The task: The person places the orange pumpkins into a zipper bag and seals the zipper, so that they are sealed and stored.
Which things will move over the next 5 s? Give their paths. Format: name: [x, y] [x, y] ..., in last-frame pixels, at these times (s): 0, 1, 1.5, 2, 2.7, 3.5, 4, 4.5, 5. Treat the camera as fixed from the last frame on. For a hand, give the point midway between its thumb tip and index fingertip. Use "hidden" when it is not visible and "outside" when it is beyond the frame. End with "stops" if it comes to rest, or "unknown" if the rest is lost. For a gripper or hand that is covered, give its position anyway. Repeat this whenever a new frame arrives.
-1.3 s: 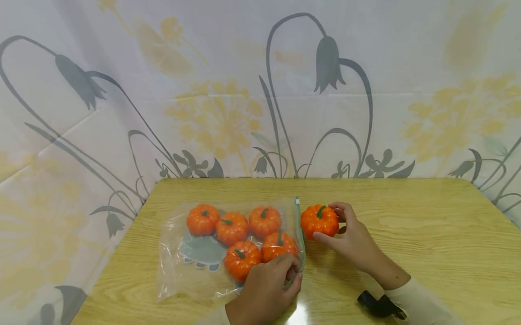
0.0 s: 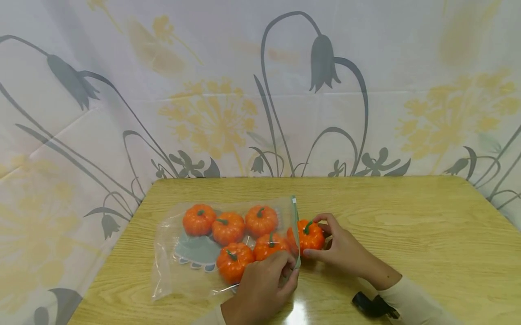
small orange pumpkin: [306, 237] [289, 245] [282, 248] [281, 249] [276, 253] stops
left hand: [297, 269] [299, 270] [300, 272] [301, 273] [301, 275] [301, 280] [298, 286] [301, 283] [294, 211]
right hand: [310, 235] [300, 241] [298, 246] [299, 247] [306, 240] [302, 206] [299, 205] [301, 209] [298, 209]

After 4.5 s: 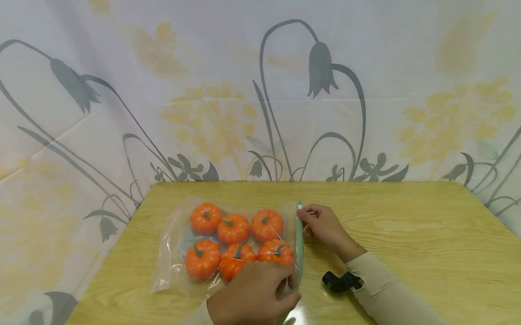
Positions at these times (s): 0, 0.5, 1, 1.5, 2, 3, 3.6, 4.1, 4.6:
left hand: [298, 289] [292, 216] [289, 199] [290, 205] [289, 207] [283, 201] [279, 197] stops
right hand: [299, 213] [296, 213] [294, 214] [291, 215] [290, 214] [288, 222] [291, 235] [293, 247] [294, 259]

